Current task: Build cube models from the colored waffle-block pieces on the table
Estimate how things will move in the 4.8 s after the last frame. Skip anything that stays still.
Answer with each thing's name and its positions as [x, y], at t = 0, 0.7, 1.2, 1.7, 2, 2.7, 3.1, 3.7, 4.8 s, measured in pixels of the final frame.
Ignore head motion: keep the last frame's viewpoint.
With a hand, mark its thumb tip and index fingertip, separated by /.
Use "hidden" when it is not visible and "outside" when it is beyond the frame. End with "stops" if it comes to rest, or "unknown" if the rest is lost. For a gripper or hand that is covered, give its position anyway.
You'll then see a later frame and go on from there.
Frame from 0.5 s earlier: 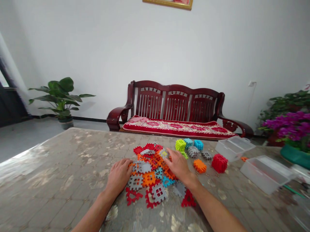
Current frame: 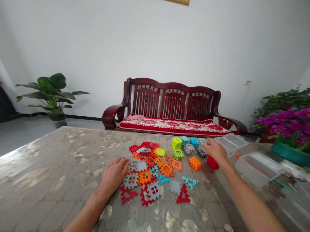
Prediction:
gray waffle piece with cutout: [203, 141] [191, 145] [189, 147] stops
gray waffle piece with window holes: [153, 143] [153, 143] [153, 143] [153, 143] [154, 142] [155, 141] [154, 142] [153, 142] [159, 160]
right hand: [202, 144]/[206, 139] [192, 147]/[195, 141] [190, 148]/[194, 143] [170, 147]/[167, 143] [155, 143]/[150, 139] [157, 146]/[154, 144] [155, 148]/[153, 148] [154, 144]/[152, 143] [161, 166]/[157, 153]

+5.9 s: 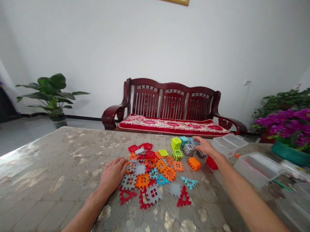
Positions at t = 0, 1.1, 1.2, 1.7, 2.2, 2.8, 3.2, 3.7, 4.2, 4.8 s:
gray waffle piece with window holes: [196, 141] [201, 153] stops
solid gray square piece: [140, 169] [140, 169] [140, 169] [140, 169] [140, 169] [140, 170] [151, 162] [161, 163] stops
red triangle piece: [184, 198] [184, 198] [184, 198] [184, 198] [184, 198] [184, 198] [184, 198] [184, 198] [183, 199] [174, 205]
red triangle with heart cutout: [126, 196] [126, 196] [126, 196] [126, 196] [126, 196] [126, 196] [126, 196] [126, 196] [131, 197] [139, 192]
light blue triangle piece: [190, 183] [190, 183] [190, 183] [190, 183] [190, 183] [190, 183] [190, 183] [190, 183] [179, 187] [165, 192]
left hand: [125, 164]/[128, 162] [125, 164]/[127, 162] [125, 164]/[127, 162] [125, 164]/[128, 162] [125, 164]/[128, 162] [124, 166]/[127, 164] [124, 164]/[127, 161] [137, 161]/[139, 149] [136, 204]/[133, 170] [139, 197]/[139, 174]
right hand: [196, 148]/[190, 139] [199, 152]/[199, 149] [200, 154]/[199, 151] unknown

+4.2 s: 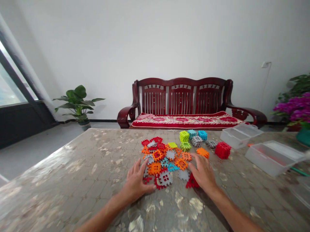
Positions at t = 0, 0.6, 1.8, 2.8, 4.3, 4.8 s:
red triangle piece: [192, 182] [183, 187] [184, 186] hidden hidden hidden
red triangle with heart cutout: [147, 180] [153, 176] hidden hidden hidden hidden
light blue triangle piece: [187, 173] [175, 176] [180, 171] [175, 159] hidden hidden
orange square frame piece: [182, 164] [174, 164] [171, 174] stops
left hand: [152, 185]/[147, 159] [153, 180]/[152, 162] [158, 151]/[162, 145] [172, 166]/[174, 167] [159, 142]/[159, 139] [175, 140]/[175, 138]
right hand: [190, 163]/[189, 155] [177, 164]/[172, 156] [179, 157]/[175, 155] [183, 155]/[179, 154] [172, 164]/[169, 155] [173, 163]/[169, 155]

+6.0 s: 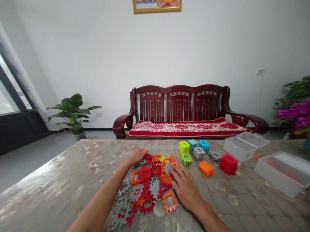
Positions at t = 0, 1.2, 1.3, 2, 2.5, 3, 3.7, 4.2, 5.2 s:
solid gray square piece: [155, 188] [158, 187] [158, 186] [161, 179] stops
orange square frame piece: [170, 201] [170, 201] [170, 201] [170, 201] [170, 201] [172, 188] [167, 189] stops
gray toothed waffle piece: hidden hidden hidden [160, 166] [160, 166] [160, 166] [160, 166] [160, 166] [155, 172]
left hand: [148, 149]/[149, 153] [144, 200]/[149, 184] [145, 196]/[152, 184] outside/[145, 187] [160, 222]/[165, 191] [167, 192]/[171, 187] [133, 165]/[133, 159] [137, 163]/[136, 157] [123, 171]/[122, 166]
right hand: [174, 180]/[169, 172] [172, 182]/[168, 174] [172, 182]/[167, 175] [177, 178]/[174, 170] [176, 178]/[173, 168] [180, 179]/[174, 169] [181, 181]/[173, 176] [181, 181]/[173, 177] [169, 176]/[162, 167]

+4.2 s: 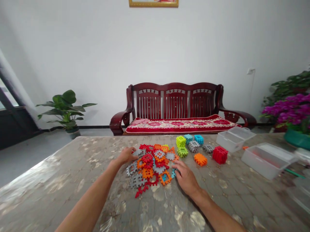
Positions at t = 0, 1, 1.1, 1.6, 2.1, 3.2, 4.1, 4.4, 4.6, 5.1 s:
gray toothed waffle piece: [159, 154] [155, 163] [155, 164] [155, 165] [169, 155] [194, 143] stops
gray toothed waffle piece: hidden [159, 154] [159, 154] [159, 154] [159, 154] [159, 154] [159, 154] [169, 153] [174, 163] [173, 164]
left hand: [136, 157]/[136, 151] [123, 165]/[122, 160] [124, 166]/[123, 161] [124, 166]/[125, 162] stops
right hand: [178, 171]/[171, 168] [167, 167]/[161, 159] [164, 166]/[156, 158] [161, 166]/[152, 158] [172, 159]/[166, 152] [198, 148]/[190, 139] [159, 157]/[158, 156] [170, 153]/[168, 153] [178, 161]/[175, 156] [172, 169]/[173, 160]

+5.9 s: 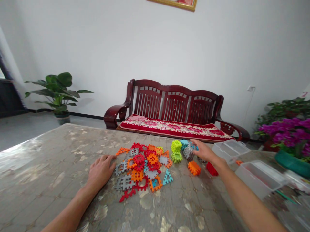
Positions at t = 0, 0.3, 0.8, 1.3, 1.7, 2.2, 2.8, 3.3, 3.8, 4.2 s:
solid gray square piece: [164, 160] [164, 160] [164, 160] [164, 160] [162, 159] [171, 174] [172, 176] [185, 156] [189, 149] [189, 150]
right hand: [195, 151]/[189, 141] [194, 153]/[187, 142] [194, 155]/[185, 143] [167, 162]/[163, 157] [167, 161]/[162, 159] [177, 171]/[169, 162] [177, 184]/[168, 174] [186, 163]/[181, 152] [195, 153]/[187, 143] [194, 155]/[186, 142]

